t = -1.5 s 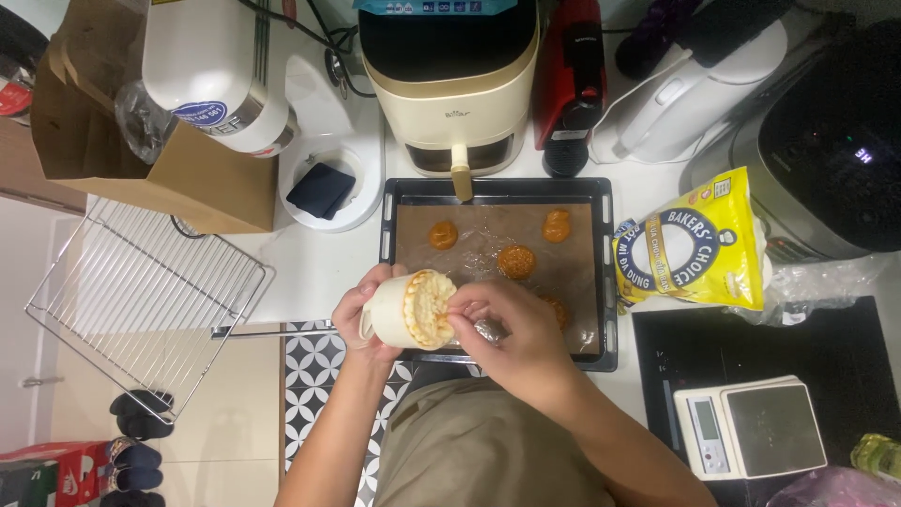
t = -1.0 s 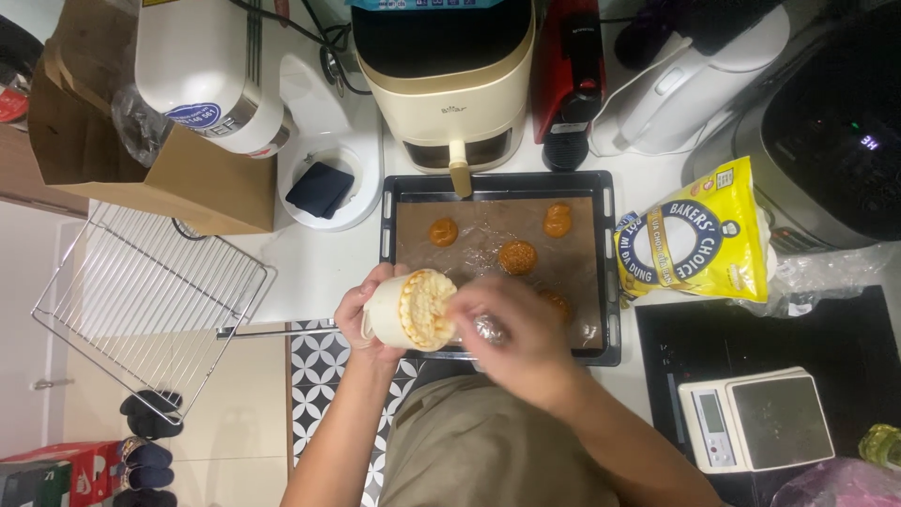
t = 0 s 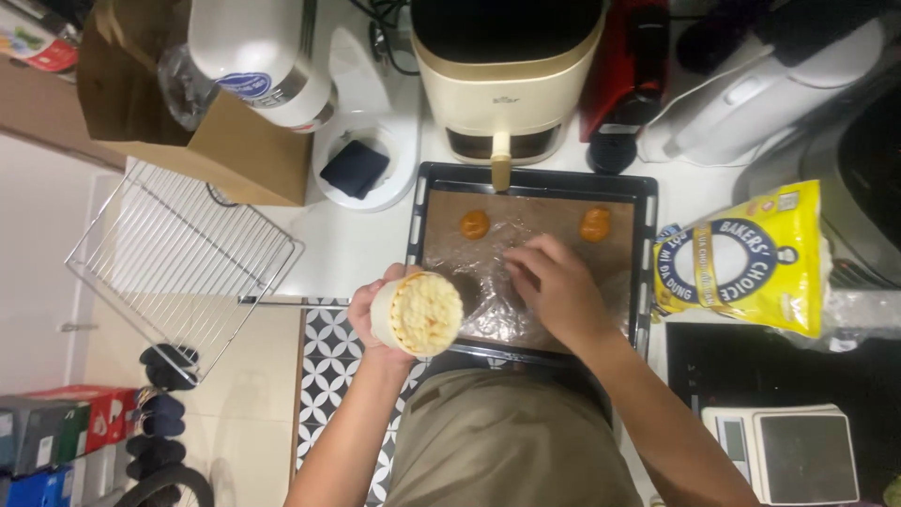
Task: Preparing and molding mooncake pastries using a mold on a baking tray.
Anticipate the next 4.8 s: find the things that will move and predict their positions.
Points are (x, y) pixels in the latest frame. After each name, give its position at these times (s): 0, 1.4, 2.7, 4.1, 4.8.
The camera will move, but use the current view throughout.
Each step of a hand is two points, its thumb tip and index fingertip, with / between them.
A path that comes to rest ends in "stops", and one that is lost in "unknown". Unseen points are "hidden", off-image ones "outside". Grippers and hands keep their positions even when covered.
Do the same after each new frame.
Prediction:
cream plastic mooncake mold: (417, 313) (434, 328) (418, 349) (441, 437) outside
left hand: (375, 284)/(389, 291) (374, 288)/(395, 301) (373, 285)/(393, 302) (391, 497)/(387, 476) outside
right hand: (513, 276)/(512, 262) (487, 370)/(478, 342) (511, 320)/(512, 297) (499, 492)/(502, 403) outside

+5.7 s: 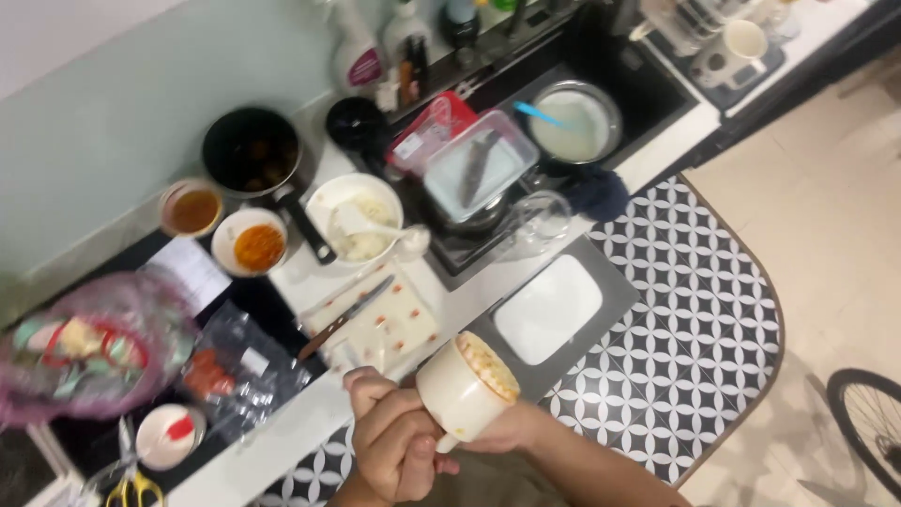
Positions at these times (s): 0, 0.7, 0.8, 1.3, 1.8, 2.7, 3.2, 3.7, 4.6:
cream plastic mooncake mold: (466, 387) (482, 295) (473, 295) (484, 277) (437, 282) (415, 309) stops
wooden-handled knife: (346, 317) (331, 300) (330, 307) (299, 376) (377, 360) (343, 387) (357, 396) (356, 406) (341, 383)
left hand: (437, 443)/(441, 428) (334, 323)/(322, 315) (323, 334)/(307, 321) (286, 397)/(271, 355) (290, 433)/(290, 393) (269, 442)/(264, 395) (279, 460)/(265, 412) (281, 469)/(258, 433) (259, 426)/(262, 388)
right hand: (431, 422)/(409, 413) (468, 316)/(459, 287) (459, 314)/(456, 275) (479, 275)/(475, 261) (427, 291)/(429, 246) (414, 297)/(408, 266) (408, 321)/(400, 275) (411, 310)/(403, 263) (431, 291)/(419, 265)

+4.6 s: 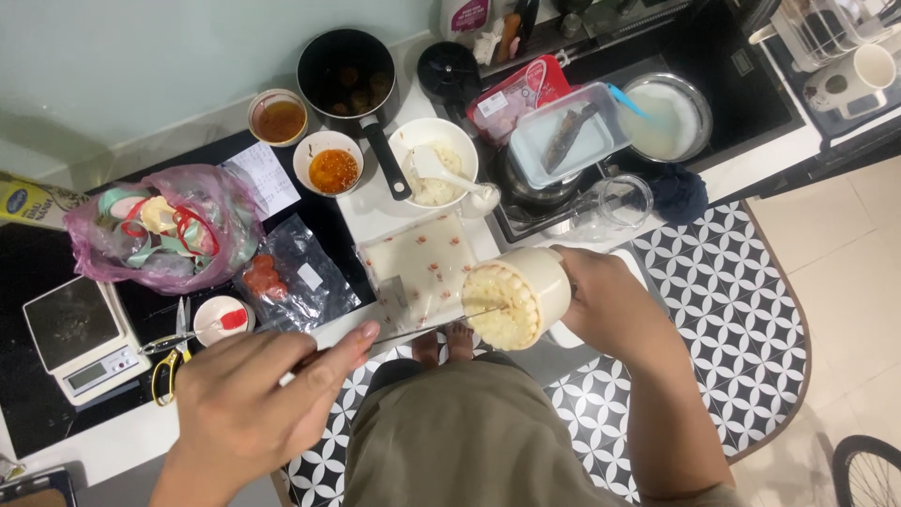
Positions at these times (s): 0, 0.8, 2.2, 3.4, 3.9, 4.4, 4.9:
cream plastic mooncake mold: (517, 297) (525, 306) (428, 313) (263, 310) (227, 328) (224, 327) (273, 282)
wooden-handled knife: (408, 334) (403, 266) (416, 235) stops
red silicone brush with clear handle: (201, 331) (201, 331) (201, 331) (77, 378) outside outside (47, 368)
left hand: (345, 353)/(366, 324) (389, 277)/(384, 270) (248, 355)/(244, 354) (30, 403)/(50, 389) (50, 472)/outside (54, 492)/outside (42, 400)/(43, 387)
right hand: (536, 292)/(534, 260) (517, 297)/(525, 260) (431, 315)/(417, 283) (262, 319)/(251, 289) (222, 330)/(207, 302) (218, 333)/(203, 304) (275, 298)/(259, 270)

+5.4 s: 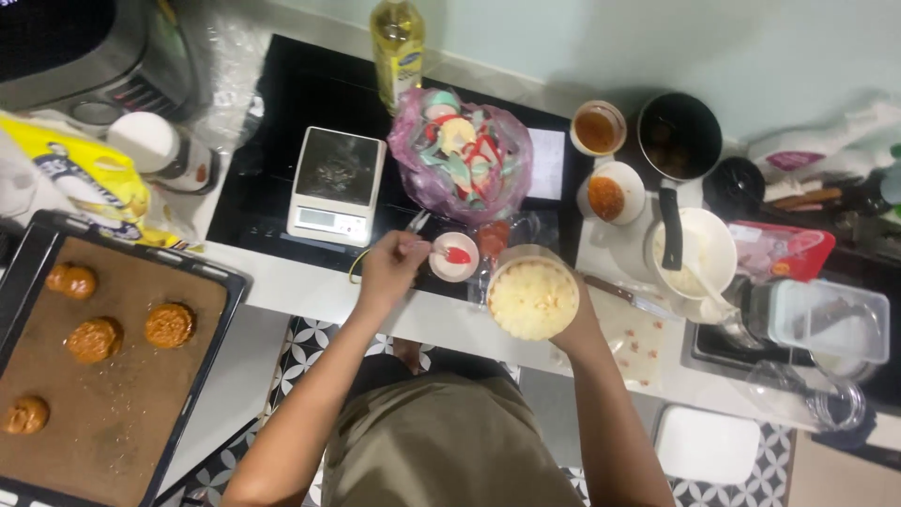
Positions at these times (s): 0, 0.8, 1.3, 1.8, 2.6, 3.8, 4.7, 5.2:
cream plastic mooncake mold: (534, 293) (521, 259) (520, 249) (336, 307) outside hidden outside outside
red silicone brush with clear handle: (434, 249) (474, 302) (403, 253) (407, 250) (407, 250) hidden hidden hidden
golden-brown mooncake dough piece: (94, 339) (94, 339) (94, 339) (94, 339) outside hidden outside hidden
left hand: (424, 248)/(419, 244) (466, 313)/(457, 284) (399, 252)/(399, 247) (364, 369)/(318, 324) outside outside outside (63, 424)/outside
right hand: (527, 298)/(533, 267) (523, 262)/(521, 229) (532, 266)/(523, 257) (367, 334)/(350, 325) (35, 365)/(25, 351) outside outside (1, 399)/outside

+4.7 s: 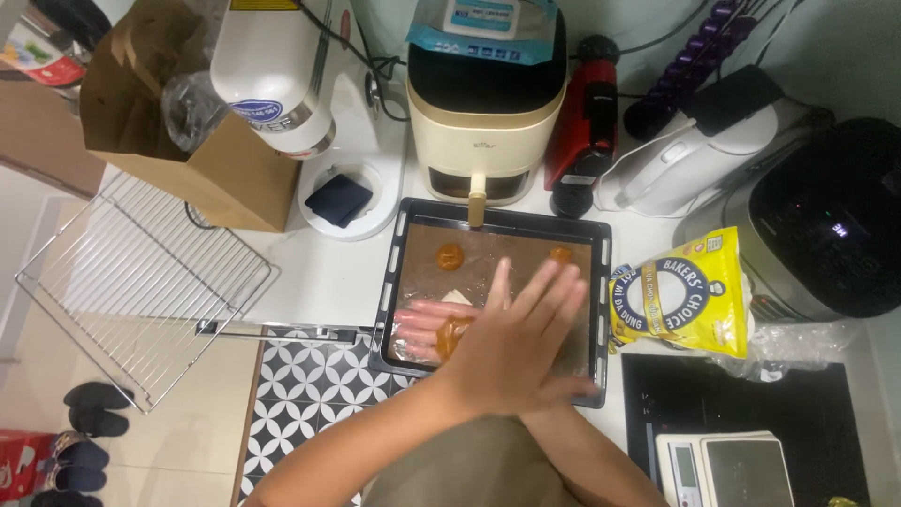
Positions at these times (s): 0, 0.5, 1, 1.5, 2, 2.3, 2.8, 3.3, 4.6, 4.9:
cream plastic mooncake mold: (456, 300) (446, 300) (450, 307) (452, 328) (467, 302) (460, 315) (477, 300) (461, 303) (478, 313) (482, 312)
left hand: (582, 378)/(549, 263) (460, 329)/(433, 282) (461, 326)/(439, 274) (464, 348)/(417, 295) (465, 338)/(434, 308) (390, 292)/(413, 329) (411, 308)/(437, 330) (423, 289)/(429, 284) (439, 292)/(429, 317) (445, 306)/(424, 313)
right hand: (501, 287)/(427, 289) (477, 290)/(480, 274) (473, 307)/(475, 292) (464, 380)/(463, 309) (478, 313)/(488, 272) (457, 348)/(487, 279) (459, 338)/(500, 283) (494, 273)/(472, 273) (536, 283)/(505, 272) (542, 280)/(508, 272)

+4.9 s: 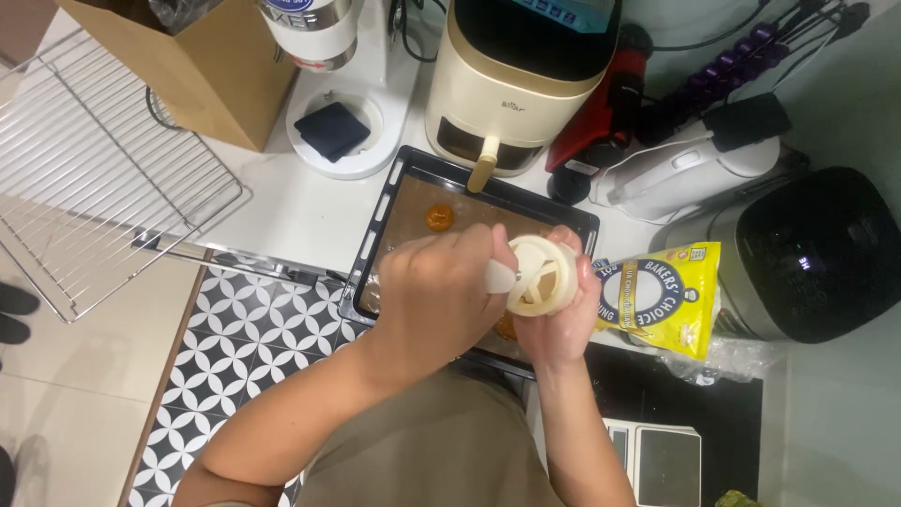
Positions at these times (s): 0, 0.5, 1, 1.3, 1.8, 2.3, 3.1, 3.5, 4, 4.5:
cream plastic mooncake mold: (538, 276) (521, 275) (524, 293) (514, 277) (455, 267) (478, 261) (482, 349) (477, 350) (513, 285) (530, 283)
left hand: (502, 262)/(481, 265) (559, 302)/(487, 265) (537, 318)/(511, 287) (502, 307)/(489, 288) (423, 237)/(420, 256) (428, 275)/(439, 271) (444, 304)/(461, 320) (436, 302)/(445, 307) (421, 289)/(418, 325) (513, 324)/(487, 333)
right hand: (590, 255)/(553, 240) (573, 257)/(513, 241) (553, 264)/(502, 252) (521, 246)/(477, 249) (478, 244)/(441, 250) (505, 273)/(513, 199) (452, 447)/(488, 307) (483, 399)/(505, 306) (533, 305)/(556, 259) (564, 273)/(527, 248)

